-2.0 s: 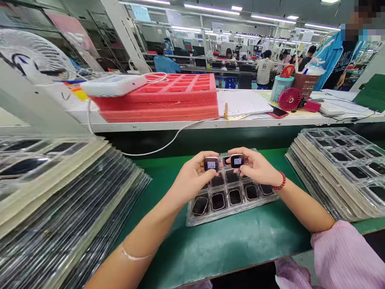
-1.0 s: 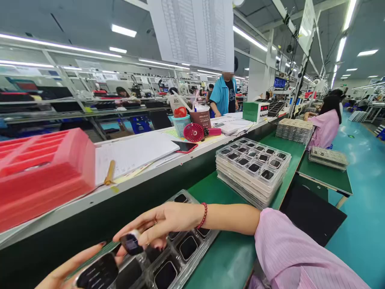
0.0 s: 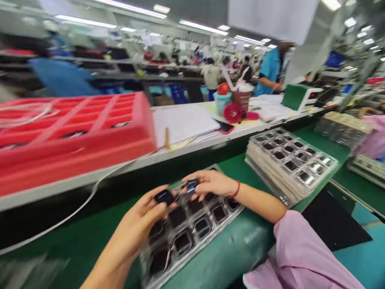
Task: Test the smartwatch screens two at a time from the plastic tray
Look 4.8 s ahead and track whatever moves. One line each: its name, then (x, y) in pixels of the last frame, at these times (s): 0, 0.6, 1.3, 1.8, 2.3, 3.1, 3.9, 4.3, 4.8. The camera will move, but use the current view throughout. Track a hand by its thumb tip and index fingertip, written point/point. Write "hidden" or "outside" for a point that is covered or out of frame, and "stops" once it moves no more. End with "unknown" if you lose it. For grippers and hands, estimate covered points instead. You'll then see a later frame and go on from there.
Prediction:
square smartwatch body: (164, 197) (171, 208) hidden hidden (162, 233) stops
square smartwatch body: (192, 186) (196, 186) (195, 207) hidden hidden hidden hidden hidden hidden
white calculator: hidden hidden hidden hidden hidden (259, 203) (254, 204) (250, 200) (250, 200)
left hand: (172, 200)/(170, 190) (180, 202)/(181, 201) (184, 201)/(183, 205) (206, 194)/(207, 194) (209, 199)/(213, 199) (210, 200)/(212, 195) (203, 206)/(203, 202) (202, 208)/(202, 204) (203, 209)/(205, 204)
right hand: (192, 193)/(180, 183) (197, 193)/(188, 186) (203, 159)/(209, 161) (265, 108)/(268, 106) unknown

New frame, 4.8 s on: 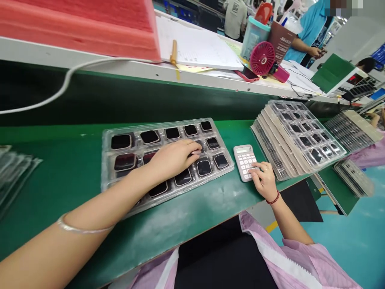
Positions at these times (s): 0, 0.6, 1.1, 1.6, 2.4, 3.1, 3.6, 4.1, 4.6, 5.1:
right hand: (255, 173)/(248, 173) (260, 164)/(253, 163) (260, 161)/(254, 161) (250, 173)/(246, 173) (261, 175)/(257, 175) (261, 168)/(256, 164) (254, 160)/(251, 154) (253, 170)/(247, 171) (259, 163)/(253, 162) (259, 161)/(254, 161)

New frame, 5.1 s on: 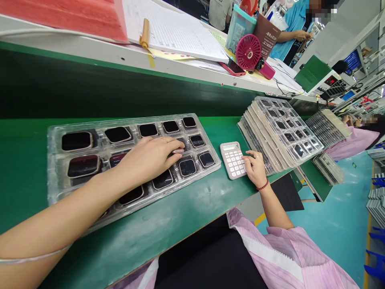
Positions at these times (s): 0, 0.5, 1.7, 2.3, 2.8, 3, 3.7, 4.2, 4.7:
right hand: (247, 159)/(241, 158) (239, 169)/(233, 171) (250, 166)/(244, 168) (237, 167)/(240, 149) (236, 168)/(239, 150) (235, 169)/(239, 150) (240, 167)/(236, 170) (251, 160)/(244, 159) (240, 170)/(234, 168)

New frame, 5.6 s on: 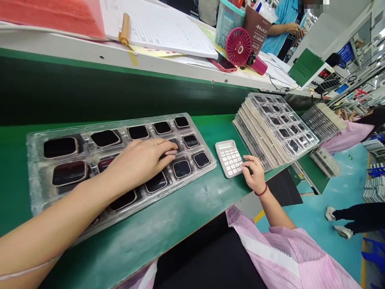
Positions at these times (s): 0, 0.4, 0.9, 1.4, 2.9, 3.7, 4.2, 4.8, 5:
white calculator: (229, 158) (229, 158) (229, 158) (227, 158) hidden hidden outside stops
square smartwatch body: hidden hidden hidden hidden hidden hidden (171, 145) (149, 133) (131, 119)
square smartwatch body: (191, 141) (191, 141) (191, 141) (191, 141) (191, 141) (191, 141) (191, 141) (190, 141) (176, 123)
left hand: (174, 153)/(176, 150) (174, 153)/(176, 150) (174, 153)/(176, 150) (174, 154)/(177, 151) (166, 160)/(174, 154) (167, 161)/(175, 154) (168, 155)/(179, 146) (146, 123)/(158, 129) (126, 112)/(142, 112)
right hand: (244, 167)/(241, 167) (243, 163)/(239, 162) (236, 159)/(235, 148) (224, 163)/(224, 157) unknown

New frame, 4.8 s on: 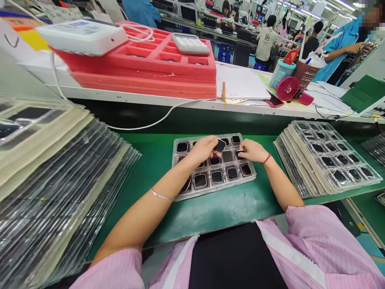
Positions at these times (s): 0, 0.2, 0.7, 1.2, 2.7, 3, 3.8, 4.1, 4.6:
square smartwatch body: (220, 146) (215, 137) (214, 140) (218, 141) (220, 148) stops
square smartwatch body: (239, 154) (235, 141) (238, 138) (237, 138) (239, 146) stops
left hand: (220, 140)/(224, 144) (215, 134)/(220, 133) (211, 140)/(218, 126) (218, 140)/(223, 134) (224, 148)/(225, 144) (225, 150)/(226, 145) stops
right hand: (238, 154)/(241, 152) (230, 141)/(234, 142) (243, 140)/(230, 130) (242, 139)/(232, 132) (236, 148)/(231, 142) (236, 148)/(230, 142) (235, 149)/(230, 144) stops

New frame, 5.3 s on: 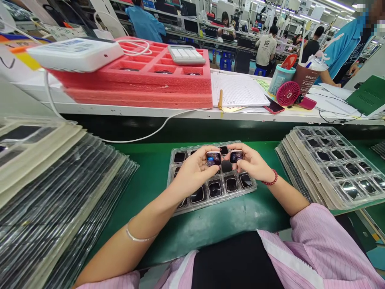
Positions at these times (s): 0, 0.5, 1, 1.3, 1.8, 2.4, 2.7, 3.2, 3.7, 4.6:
left hand: (222, 166)/(220, 153) (220, 164)/(219, 154) (222, 161)/(221, 148) (220, 160)/(222, 152) (222, 163)/(223, 157) (224, 163)/(223, 160) (224, 163)/(224, 160) (223, 166)/(221, 156) (223, 169)/(222, 153) (221, 166)/(221, 151)
right hand: (235, 164)/(227, 149) (235, 164)/(227, 151) (233, 160)/(226, 149) (237, 156)/(228, 150) (234, 160)/(227, 154) (233, 161)/(225, 157) (232, 162)/(225, 157) (232, 165)/(223, 152) (233, 167)/(224, 152) (235, 169)/(224, 153)

